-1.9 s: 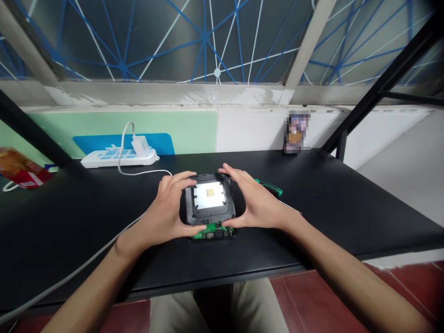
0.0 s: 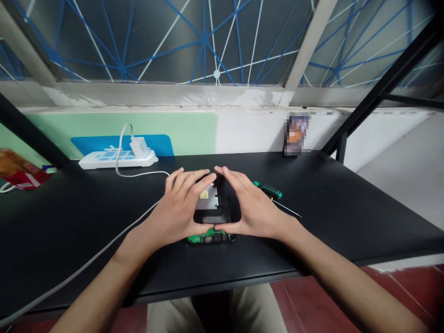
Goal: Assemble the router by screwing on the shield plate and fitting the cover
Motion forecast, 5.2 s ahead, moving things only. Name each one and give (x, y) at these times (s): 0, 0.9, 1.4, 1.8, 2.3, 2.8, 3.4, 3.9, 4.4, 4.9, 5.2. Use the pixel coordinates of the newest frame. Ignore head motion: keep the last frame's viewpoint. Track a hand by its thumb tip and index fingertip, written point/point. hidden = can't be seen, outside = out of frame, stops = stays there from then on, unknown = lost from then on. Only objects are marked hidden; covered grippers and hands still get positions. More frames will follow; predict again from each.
black router cover with white label: (210, 199) (207, 204) (207, 202) (202, 203) (204, 207) (206, 208) (207, 214) stops
left hand: (216, 223)/(217, 176) (217, 239)/(199, 168) (217, 239)/(196, 164) (201, 234)/(186, 162) (195, 237)/(192, 176) (200, 234)/(196, 181) (198, 241)/(196, 188) (199, 245)/(202, 197) (201, 247)/(201, 195) (202, 253)/(203, 192) (202, 253)/(202, 191)
right hand: (216, 231)/(222, 169) (216, 249)/(218, 168) (219, 249)/(222, 165) (220, 245)/(224, 165) (221, 243)/(223, 166) (223, 239)/(223, 167) (227, 248)/(222, 171) (229, 251)/(216, 179) (229, 249)/(217, 179) (231, 250)/(215, 182) (230, 246)/(214, 183)

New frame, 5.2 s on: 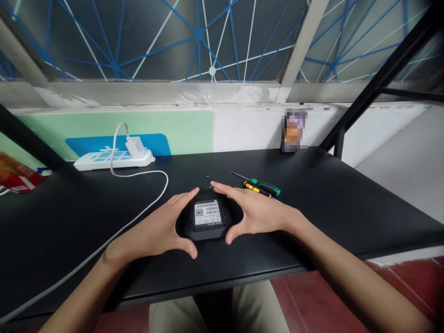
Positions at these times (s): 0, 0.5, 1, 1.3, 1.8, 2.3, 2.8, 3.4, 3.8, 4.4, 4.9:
yellow and black screwdriver: (264, 192) (264, 192) (264, 192) (264, 192) (264, 192) hidden hidden (253, 188) (251, 184) (258, 167) (250, 168)
left hand: (200, 252)/(199, 189) (199, 243)/(200, 190) (201, 242)/(200, 193) (202, 243)/(200, 192) (203, 243)/(204, 198) (202, 248)/(203, 202) (201, 249)/(202, 204) (202, 249)/(203, 200) stops
right hand: (229, 244)/(211, 182) (225, 243)/(211, 183) (223, 243)/(209, 188) (223, 243)/(209, 189) (222, 243)/(210, 192) (239, 179)/(241, 168) (246, 184)/(255, 181) (248, 188)/(250, 183) (245, 184)/(246, 179) (262, 154)/(267, 142) (253, 160)/(258, 149)

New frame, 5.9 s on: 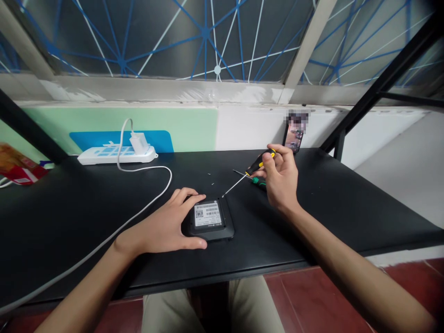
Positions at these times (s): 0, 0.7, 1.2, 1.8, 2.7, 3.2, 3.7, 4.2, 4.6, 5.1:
yellow and black screwdriver: (253, 167) (247, 170) (245, 174) (244, 175) (247, 174) (245, 174) (249, 171) (247, 172) (246, 172) (245, 169)
small silver screw: (223, 197) (218, 202) (220, 204) (220, 206) hidden hidden hidden hidden hidden hidden
left hand: (205, 244)/(207, 198) (206, 245)/(208, 198) (206, 244)/(208, 198) (213, 248)/(218, 205) (215, 246)/(218, 204) (214, 245)/(216, 203) (214, 244)/(215, 203) (214, 244)/(215, 203) (211, 249)/(214, 202) (204, 249)/(203, 196)
right hand: (262, 153)/(268, 148) (257, 156)/(261, 151) (250, 160)/(255, 154) (250, 160)/(253, 154) (254, 159)/(259, 153) (253, 160)/(258, 154) (259, 156)/(264, 151) (255, 157)/(263, 152) (250, 162)/(262, 153) (251, 162)/(265, 155)

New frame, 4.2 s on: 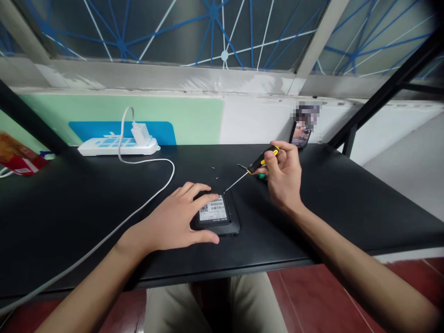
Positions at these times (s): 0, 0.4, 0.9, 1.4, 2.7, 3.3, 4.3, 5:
black router cover with white label: (215, 213) (215, 212) (215, 212) (215, 212) (211, 204) stops
router base with green circuit board: (221, 234) (220, 234) (219, 235) (220, 234) (215, 224) stops
yellow and black screwdriver: (254, 166) (254, 166) (253, 163) (245, 165) (250, 173) (249, 174) (248, 174) (250, 169)
small silver screw: (217, 178) (217, 178) (217, 178) (217, 179) (227, 210) (228, 210) (228, 210) hidden
left hand: (219, 240)/(220, 198) (215, 245)/(218, 196) (208, 244)/(208, 190) (210, 243)/(207, 191) (207, 231)/(203, 185) stops
right hand: (264, 151)/(272, 145) (260, 156)/(272, 146) (259, 156)/(275, 149) (248, 160)/(264, 153) (259, 154)/(258, 149) (256, 155)/(256, 150) (256, 155)/(256, 151) (259, 154)/(261, 147)

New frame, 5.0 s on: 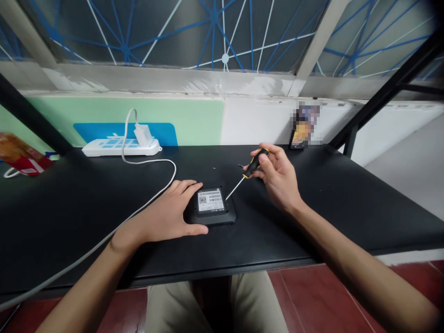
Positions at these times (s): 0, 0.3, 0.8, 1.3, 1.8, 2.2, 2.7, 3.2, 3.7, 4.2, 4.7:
black router cover with white label: (212, 203) (214, 203) (215, 203) (219, 201) (223, 199) (223, 199) (222, 199) (223, 199) (223, 205) stops
router base with green circuit board: (216, 223) (218, 223) (219, 222) (223, 219) (226, 216) (226, 217) (226, 217) (226, 217) (226, 223) stops
yellow and black screwdriver: (250, 169) (249, 160) (244, 162) (248, 159) (245, 169) (240, 173) (241, 175) (260, 164) stops
small silver screw: (214, 167) (214, 167) (214, 167) (213, 171) (212, 196) (210, 203) (209, 206) hidden hidden hidden hidden
left hand: (208, 229)/(204, 185) (210, 230)/(206, 185) (211, 229)/(207, 185) (216, 224)/(206, 182) (219, 221)/(210, 183) (220, 221)/(211, 183) (220, 220)/(210, 184) (218, 221)/(210, 183) (216, 229)/(212, 190) (206, 203)/(212, 189) (216, 228)/(214, 188)
right hand: (259, 154)/(261, 147) (259, 155)/(270, 151) (251, 159)/(262, 155) (261, 151)/(269, 149) (257, 155)/(259, 152) (251, 159)/(254, 155) (250, 163)/(257, 155) (272, 145)/(270, 144) (273, 145)/(275, 141) (273, 146)/(275, 140) (275, 148)/(274, 130)

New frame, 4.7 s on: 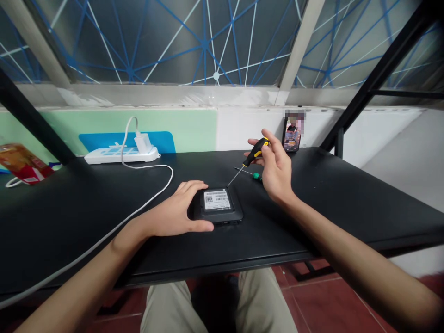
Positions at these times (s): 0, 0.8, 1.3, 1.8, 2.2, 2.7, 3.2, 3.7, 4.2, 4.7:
yellow and black screwdriver: (250, 159) (251, 158) (249, 160) (250, 159) (249, 161) (251, 163) (248, 160) (249, 163) (252, 161) (252, 168)
right hand: (263, 145)/(261, 130) (264, 144)/(260, 134) (259, 145)/(259, 131) (256, 147)/(260, 133) (262, 148)/(262, 130) (255, 150)/(259, 141) (258, 149)/(258, 137) (261, 150)/(262, 135) (255, 151)/(266, 135) (252, 154)/(257, 140)

